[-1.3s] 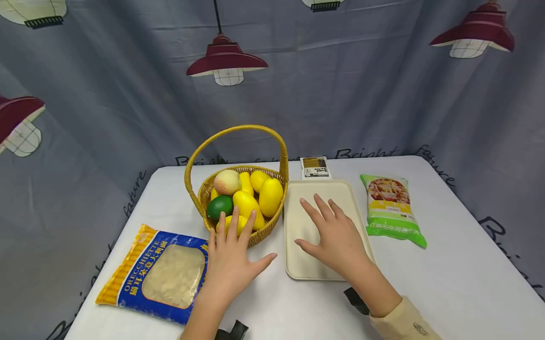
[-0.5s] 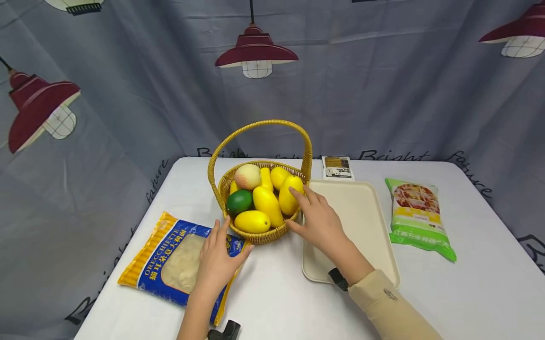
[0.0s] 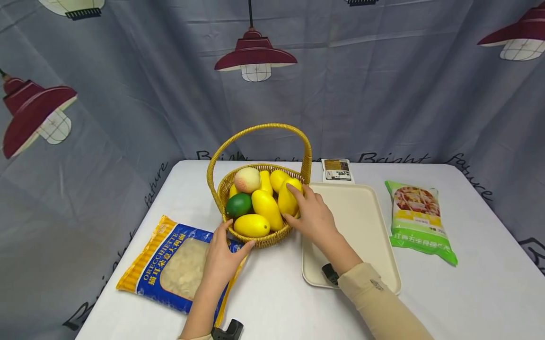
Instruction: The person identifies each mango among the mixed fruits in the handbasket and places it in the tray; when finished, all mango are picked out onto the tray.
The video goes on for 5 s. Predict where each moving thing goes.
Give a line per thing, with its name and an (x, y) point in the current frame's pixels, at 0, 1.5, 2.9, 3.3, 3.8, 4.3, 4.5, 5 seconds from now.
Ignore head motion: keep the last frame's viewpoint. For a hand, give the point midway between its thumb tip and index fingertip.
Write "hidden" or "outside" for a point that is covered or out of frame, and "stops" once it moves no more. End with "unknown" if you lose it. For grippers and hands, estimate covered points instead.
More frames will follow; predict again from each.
yellow mango: (290, 196) (289, 188) (320, 196) (318, 195) (317, 195) (317, 196) (317, 195) (320, 192)
right hand: (291, 200) (289, 186) (320, 184) (317, 184) (318, 185) (319, 185) (321, 183) (317, 176)

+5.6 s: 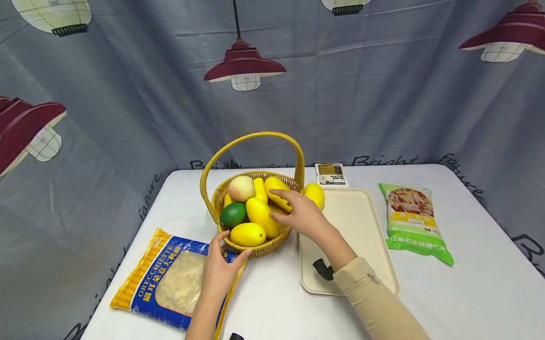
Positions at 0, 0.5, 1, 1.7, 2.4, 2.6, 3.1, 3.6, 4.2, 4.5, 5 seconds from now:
yellow mango: (261, 216) (260, 215) (261, 215) (261, 213) (268, 201) (275, 196) (301, 188) (328, 190) (337, 202) stops
right hand: (275, 204) (264, 213) (263, 212) (265, 209) (273, 194) (280, 188) (310, 180) (338, 179) (350, 189) stops

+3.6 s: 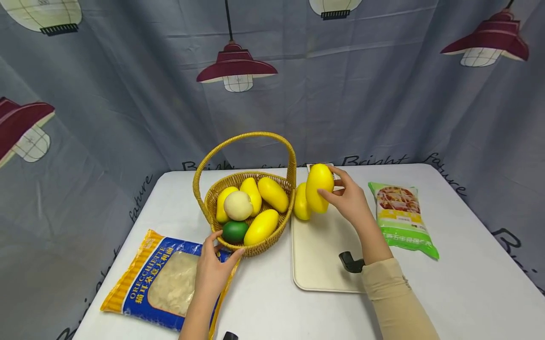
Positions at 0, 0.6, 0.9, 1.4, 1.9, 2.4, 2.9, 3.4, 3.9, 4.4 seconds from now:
yellow mango: (319, 188) (328, 200) (326, 202) (325, 200) (326, 201) (328, 201) (327, 200) (323, 192) stops
right hand: (329, 178) (341, 188) (340, 190) (339, 188) (340, 189) (340, 189) (341, 184) (339, 169) (305, 175) (282, 180)

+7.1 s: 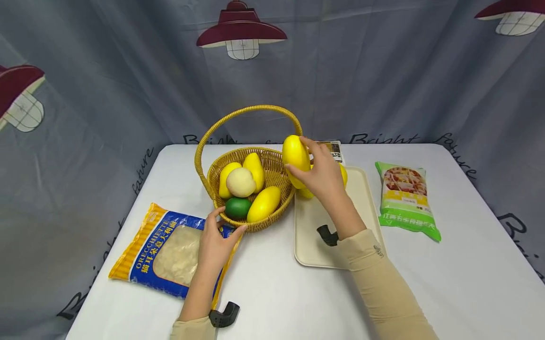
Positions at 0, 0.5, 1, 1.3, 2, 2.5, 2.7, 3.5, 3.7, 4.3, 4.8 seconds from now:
yellow mango: (295, 161) (358, 164) (359, 183) stops
right hand: (299, 152) (366, 151) (368, 170) (367, 171) (368, 163) (351, 151) (329, 154) (269, 161) (262, 164) (258, 164) (262, 162)

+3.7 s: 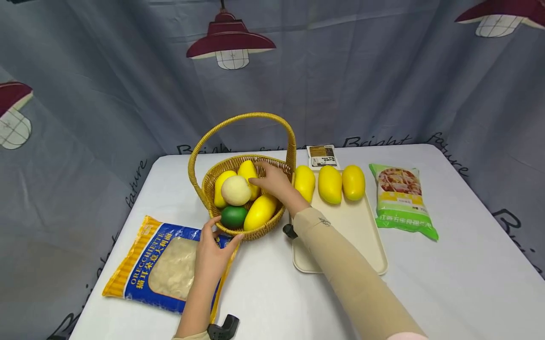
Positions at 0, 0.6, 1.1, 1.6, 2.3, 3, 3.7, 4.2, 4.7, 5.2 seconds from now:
yellow mango: (248, 177) (248, 176) (252, 174) (259, 171) (266, 169) (304, 199) (305, 226) stops
right hand: (257, 170) (252, 171) (257, 168) (263, 163) (276, 159) (316, 192) (317, 216) (315, 216) (319, 216) (302, 187)

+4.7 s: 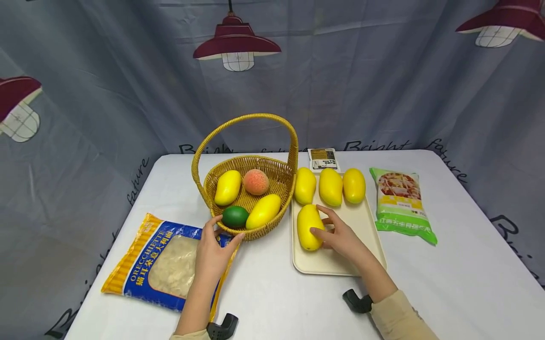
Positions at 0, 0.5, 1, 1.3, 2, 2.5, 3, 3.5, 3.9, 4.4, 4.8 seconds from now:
yellow mango: (263, 212) (263, 212) (263, 212) (262, 214) (261, 209) (266, 197) (303, 189) (343, 209) (340, 226) stops
right hand: (319, 217) (303, 188) (271, 186) (265, 194) (261, 200) (265, 186) (306, 177) (347, 197) (345, 213) (342, 215) (347, 208)

